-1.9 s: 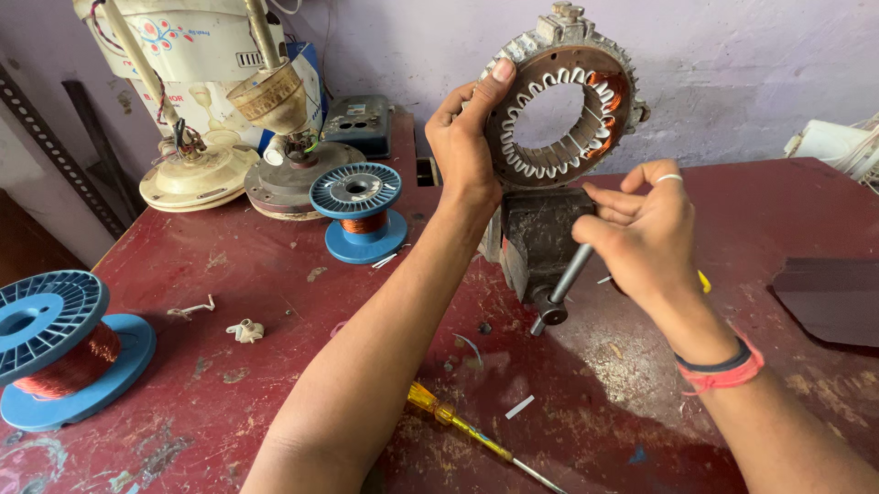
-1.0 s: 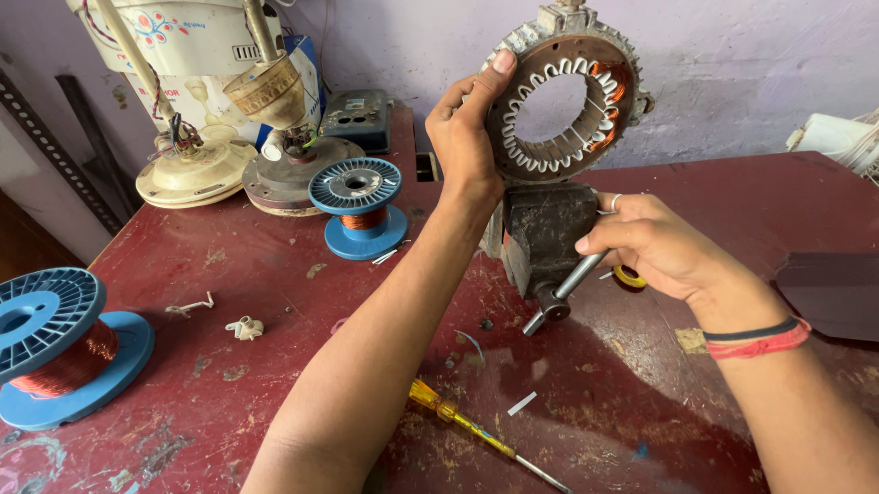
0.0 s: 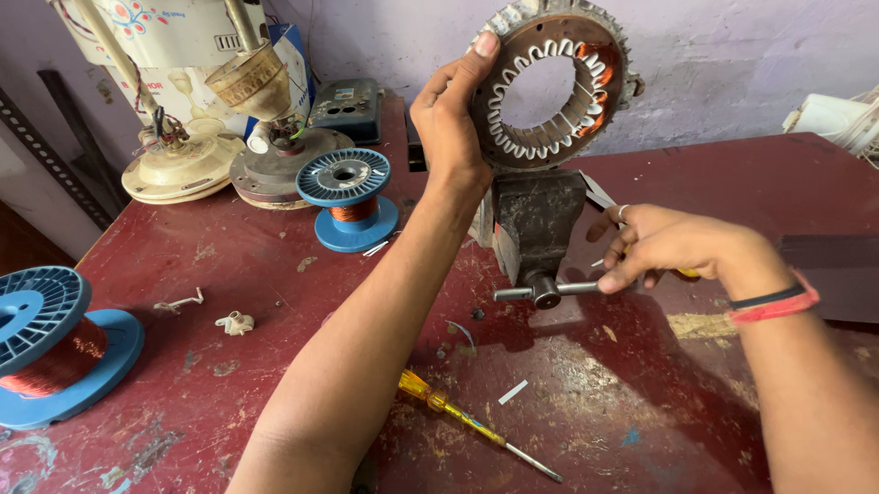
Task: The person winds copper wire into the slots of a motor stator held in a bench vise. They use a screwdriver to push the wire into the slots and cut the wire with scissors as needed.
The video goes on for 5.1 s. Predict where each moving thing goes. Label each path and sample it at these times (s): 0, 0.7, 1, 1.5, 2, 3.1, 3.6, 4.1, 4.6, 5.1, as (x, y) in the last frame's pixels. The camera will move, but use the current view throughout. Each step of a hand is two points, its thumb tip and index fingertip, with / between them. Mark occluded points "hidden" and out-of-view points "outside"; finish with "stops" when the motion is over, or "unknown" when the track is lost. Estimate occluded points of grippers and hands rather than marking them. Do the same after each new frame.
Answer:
steel vise handle: (563, 290) (517, 290) (509, 290) (492, 292) (455, 291) (487, 275) (480, 276) (477, 273) (472, 274) (458, 272)
left hand: (481, 49)/(491, 63) (479, 47)/(489, 62) (477, 47)/(488, 62) (480, 46)/(491, 62) (481, 47)/(492, 66) (485, 61)/(481, 79) (434, 46)/outside (500, 203)/(463, 114) (542, 222)/(500, 136) (535, 220)/(501, 129)
right hand: (605, 284)/(596, 238) (535, 298)/(619, 270) (526, 304)/(603, 273) (520, 301)/(566, 300) (464, 328)/(455, 277) (442, 279)/(446, 270) (446, 283)/(455, 271) (447, 282)/(451, 259) (434, 286)/(449, 281) (421, 291)/(469, 296)

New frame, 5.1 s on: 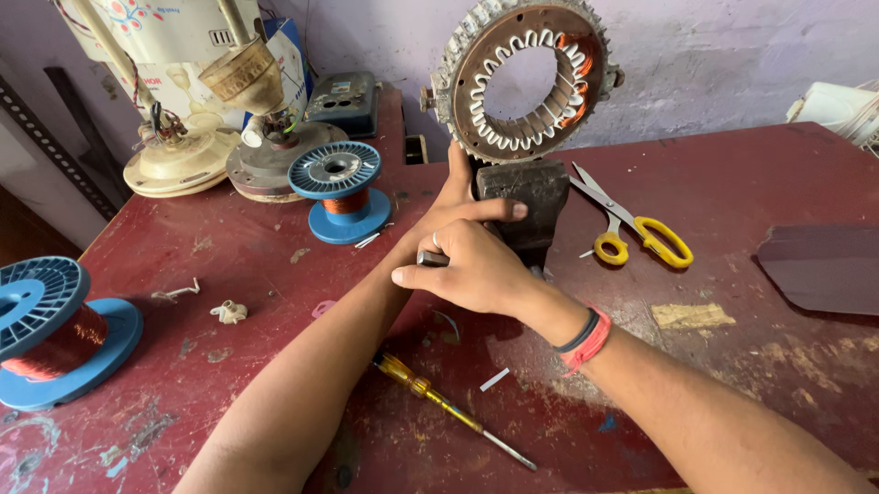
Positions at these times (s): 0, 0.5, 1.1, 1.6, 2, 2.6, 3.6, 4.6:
steel vise handle: (439, 259) (448, 250) (464, 255) (467, 256) (474, 244) (492, 264) stops
left hand: (517, 210)/(486, 119) (518, 209)/(491, 123) (513, 210)/(486, 131) (509, 210)/(484, 123) (515, 208)/(489, 128) (476, 205)/(467, 132) (383, 96)/(410, 75) (437, 32)/(514, 75)
right hand: (403, 277)/(450, 283) (413, 248)/(430, 251) (440, 255)/(530, 157) (457, 256)/(527, 190) (465, 242)/(528, 194) (441, 266)/(482, 233) (523, 169)/(532, 155) (531, 159)/(536, 150)

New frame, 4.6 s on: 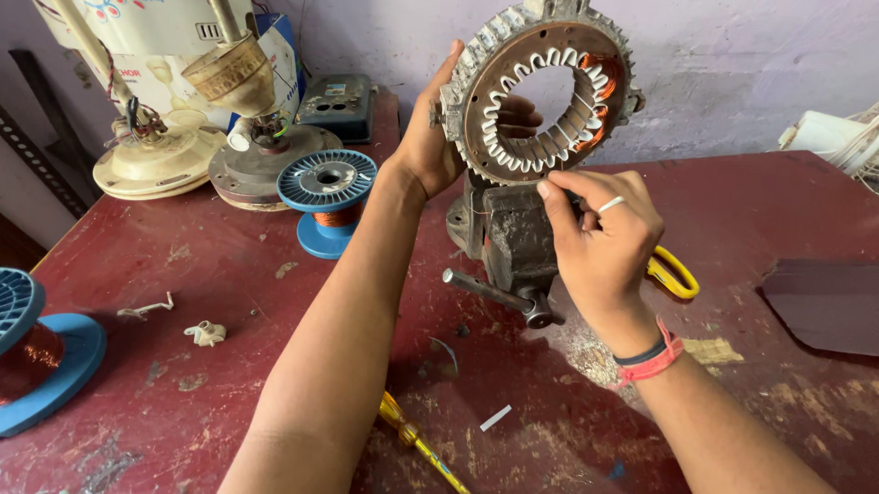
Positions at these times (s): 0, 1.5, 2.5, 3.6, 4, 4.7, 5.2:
thin copper wire strand: (545, 174) (552, 144) (530, 135) (562, 163) (569, 177) (566, 196) (569, 211)
left hand: (448, 42)/(527, 92) (464, 59)/(527, 86) (470, 68)/(523, 85) (474, 72)/(528, 91) (475, 73)/(533, 106) (472, 71)/(530, 99) (469, 64)/(531, 102)
right hand: (546, 185)/(554, 178) (565, 160)/(556, 152) (530, 140)/(539, 149) (564, 172)/(569, 168) (577, 185)/(577, 174) (573, 217)/(576, 207) (576, 242)/(577, 234)

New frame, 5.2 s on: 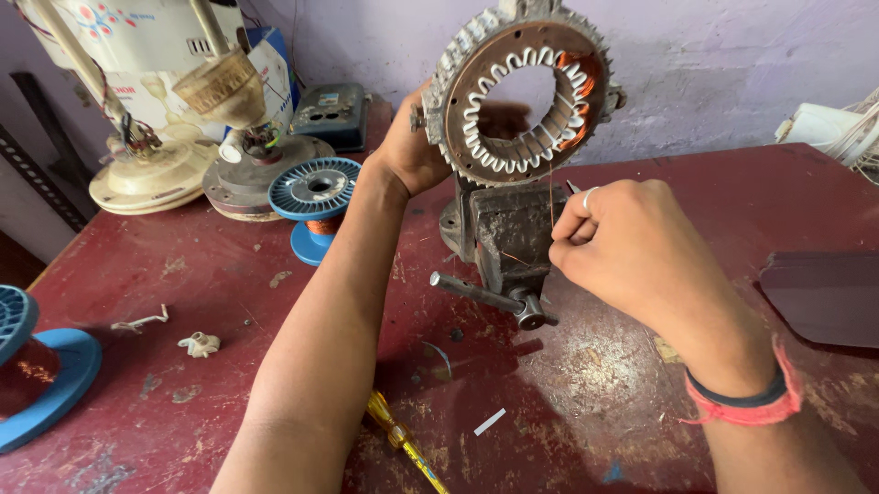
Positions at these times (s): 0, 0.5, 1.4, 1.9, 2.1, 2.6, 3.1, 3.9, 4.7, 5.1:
thin copper wire strand: (552, 213) (557, 226) (547, 244) (562, 218) (558, 199) (563, 196) (547, 186) (535, 176) (556, 176) (504, 225)
left hand: (450, 71)/(513, 107) (331, 36)/(344, 30) (527, 234)/(557, 208) (555, 230)/(551, 207) (556, 224)/(549, 205) (550, 206)/(536, 195) (529, 189)/(512, 191) (465, 177)/(453, 178) (359, 235)/(354, 175) (341, 208)/(338, 179)
right hand: (561, 242)/(562, 235) (564, 256)/(571, 256) (549, 291)/(549, 270) (568, 214)/(573, 211) (561, 196)/(569, 190) (578, 186)/(582, 186) (561, 183)/(569, 183) (549, 182)/(540, 167) (557, 182)/(566, 164) (512, 230)/(511, 218)

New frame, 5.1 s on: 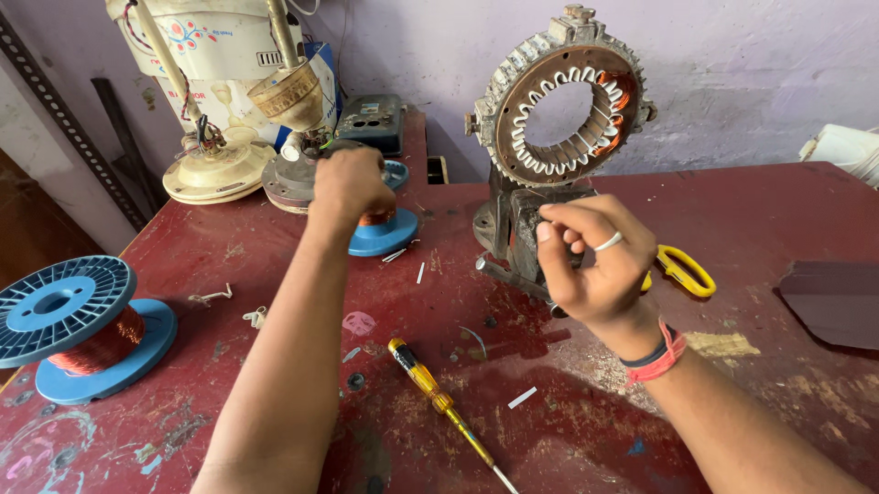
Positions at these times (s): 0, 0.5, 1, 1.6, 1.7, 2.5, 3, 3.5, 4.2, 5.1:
small blue spool of copper wire: (376, 211) (403, 218) (368, 102) (319, 116) (327, 147) (386, 244) (392, 252) stops
thin copper wire strand: (540, 217) (501, 233) (458, 250) (516, 305) (515, 320) (471, 334) (600, 193) (586, 189) (562, 197) (564, 187)
left hand: (381, 204)/(378, 177) (359, 178)/(409, 162) (318, 97)/(331, 58) (269, 97)/(263, 74) (308, 127)/(298, 103) (407, 252)/(387, 201) (524, 201)/(524, 157) (567, 193)/(556, 162) (561, 175)/(536, 174) (559, 174)/(534, 175)
right hand: (546, 221)/(546, 210) (447, 306)/(468, 218) (495, 261)/(495, 257) (549, 282)/(539, 285) (546, 298)/(537, 300) (492, 330)/(500, 333) (618, 172)/(630, 200) (600, 186)/(617, 193) (557, 205)/(577, 206) (573, 191)/(577, 189)

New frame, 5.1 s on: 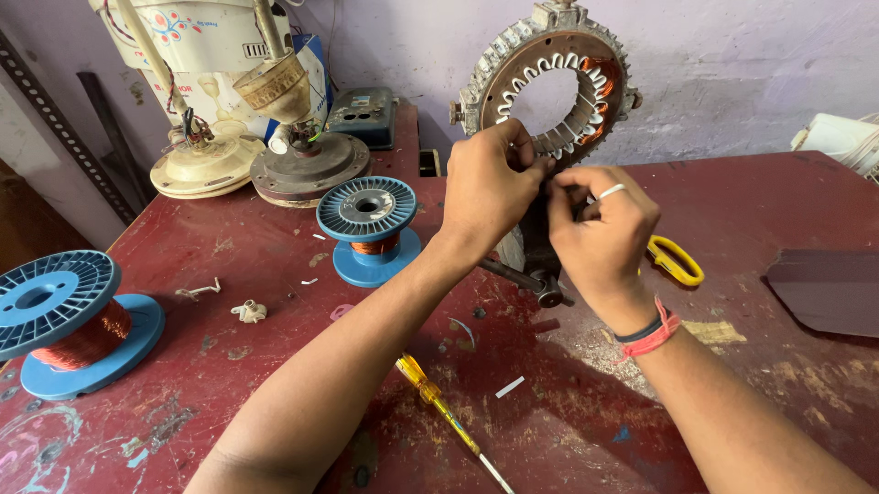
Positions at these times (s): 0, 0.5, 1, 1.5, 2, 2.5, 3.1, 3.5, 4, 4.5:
thin copper wire strand: (551, 176) (558, 170) (562, 145) (551, 134) (547, 129) (543, 130) (546, 163) (553, 165) (564, 162) (574, 168)
left hand: (546, 162)/(521, 164) (541, 194)/(514, 190) (400, 45)/(465, 67) (441, 53)/(525, 86) (460, 60)/(521, 82) (459, 58)/(529, 87) (463, 66)/(524, 89) (467, 70)/(523, 83) (467, 69)/(528, 82) (479, 95)/(513, 100)
right hand: (559, 179)/(563, 177) (576, 174)/(564, 157) (537, 172)/(567, 148) (535, 164)/(560, 135) (531, 170)/(552, 128) (530, 171)/(550, 128) (548, 173)/(550, 157) (559, 172)/(559, 158) (568, 168)/(569, 161) (581, 171)/(582, 168)

